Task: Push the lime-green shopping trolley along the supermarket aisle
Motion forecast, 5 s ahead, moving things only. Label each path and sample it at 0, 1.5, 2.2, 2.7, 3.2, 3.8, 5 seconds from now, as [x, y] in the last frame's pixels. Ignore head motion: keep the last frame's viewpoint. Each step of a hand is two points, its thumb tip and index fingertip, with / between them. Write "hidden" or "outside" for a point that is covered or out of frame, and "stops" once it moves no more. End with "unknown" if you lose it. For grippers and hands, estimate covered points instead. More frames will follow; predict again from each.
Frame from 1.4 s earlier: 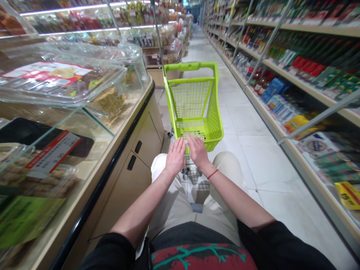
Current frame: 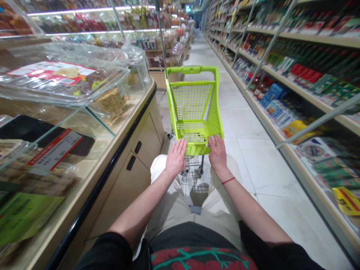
small white wipe: hidden [210, 145] [196, 144] [187, 143] hidden hidden [191, 142]
left hand: [182, 158]/[186, 141] [178, 153]/[181, 138] [180, 155]/[183, 140] [181, 155]/[183, 140] [177, 155]/[178, 139] stops
right hand: [213, 146]/[208, 138] [216, 148]/[208, 139] [211, 148]/[202, 140] [191, 147]/[186, 139] [216, 147]/[209, 138] [181, 148]/[175, 140] [197, 149]/[188, 141]

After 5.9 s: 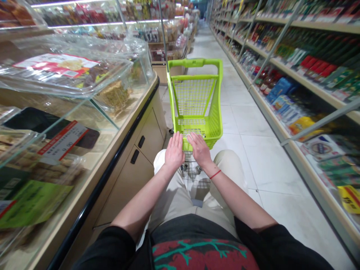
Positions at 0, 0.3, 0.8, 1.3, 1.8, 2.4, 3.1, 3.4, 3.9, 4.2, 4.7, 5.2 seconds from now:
right hand: [194, 145]/[186, 136] [219, 143]/[212, 134] [186, 144]/[179, 136] [220, 144]/[212, 134] [188, 144]/[180, 136] [193, 146]/[186, 136] [207, 146]/[199, 136] [187, 145]/[180, 137] [207, 146]/[199, 136] [187, 145]/[179, 137] [213, 145]/[207, 135] [186, 143]/[179, 135]

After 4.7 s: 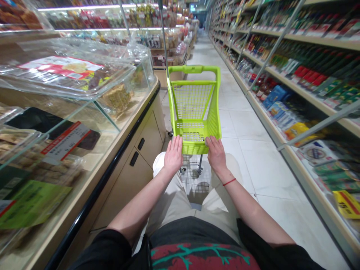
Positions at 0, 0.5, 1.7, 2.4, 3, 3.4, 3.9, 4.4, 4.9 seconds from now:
right hand: [212, 148]/[206, 139] [186, 146]/[179, 138] [211, 149]/[203, 139] [189, 149]/[182, 141] [204, 148]/[196, 139] [192, 149]/[184, 141] [209, 149]/[202, 138] [196, 149]/[187, 141] [208, 148]/[200, 139]

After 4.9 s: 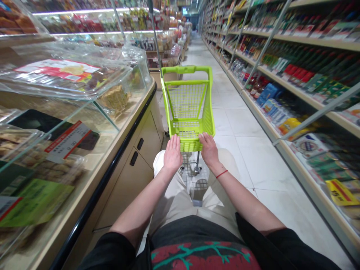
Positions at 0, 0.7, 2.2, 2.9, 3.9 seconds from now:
right hand: [206, 144]/[197, 136] [202, 145]/[193, 138] [188, 144]/[182, 137] [212, 142]/[205, 135] [209, 143]/[200, 136]

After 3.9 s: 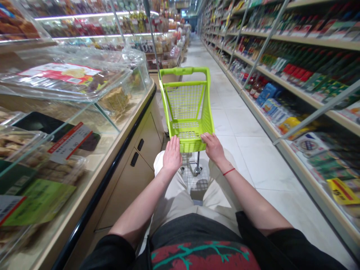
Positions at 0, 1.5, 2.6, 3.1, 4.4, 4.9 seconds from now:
lime-green shopping trolley: [187, 110] [195, 110] [205, 112] [206, 113] [207, 114] [211, 115]
small white wipe: hidden [188, 140] hidden hidden [194, 126] [192, 128]
left hand: [179, 155]/[179, 139] [182, 149]/[182, 132] [180, 152]/[177, 135] [177, 153]/[174, 136] [168, 148]/[163, 132] [165, 145]/[160, 130]
right hand: [208, 143]/[199, 136] [190, 142]/[184, 139] [182, 141]/[174, 136] [183, 138]/[177, 133] [198, 127]/[192, 124] [197, 128]/[190, 125]

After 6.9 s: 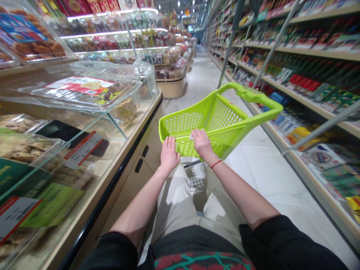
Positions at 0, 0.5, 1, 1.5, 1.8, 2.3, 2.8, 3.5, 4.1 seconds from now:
small white wipe: [191, 137] [195, 136] [198, 135] [193, 138] hidden hidden hidden [178, 140] hidden
right hand: [195, 138]/[191, 131] [180, 141]/[176, 135] [201, 134]/[200, 130] [197, 138]/[193, 132] [209, 133]/[207, 128] [182, 140]/[178, 135] [210, 133]/[208, 128] [183, 143]/[176, 136] [188, 140]/[186, 133]

